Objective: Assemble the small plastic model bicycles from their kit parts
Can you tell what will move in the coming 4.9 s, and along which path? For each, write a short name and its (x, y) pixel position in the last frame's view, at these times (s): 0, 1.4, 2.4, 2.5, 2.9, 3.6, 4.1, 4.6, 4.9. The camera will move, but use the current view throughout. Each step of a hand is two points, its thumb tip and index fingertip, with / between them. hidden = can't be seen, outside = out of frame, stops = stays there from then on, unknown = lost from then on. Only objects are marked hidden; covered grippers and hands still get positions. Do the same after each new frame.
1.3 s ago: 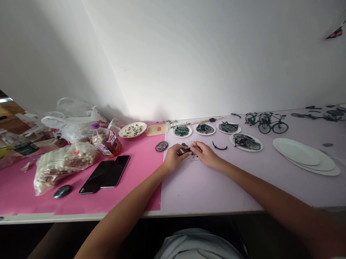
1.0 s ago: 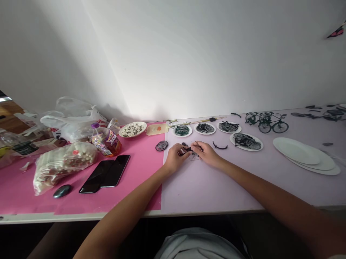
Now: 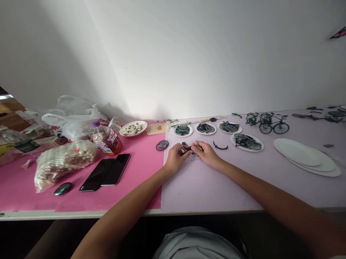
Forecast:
right hand: (191, 147)/(191, 149) (192, 150)/(191, 150) (196, 142)/(193, 145) (198, 141)/(193, 144) (196, 145)/(195, 141) (196, 145)/(196, 140) (196, 146)/(194, 142) (194, 146)/(191, 145) (195, 148)/(194, 147)

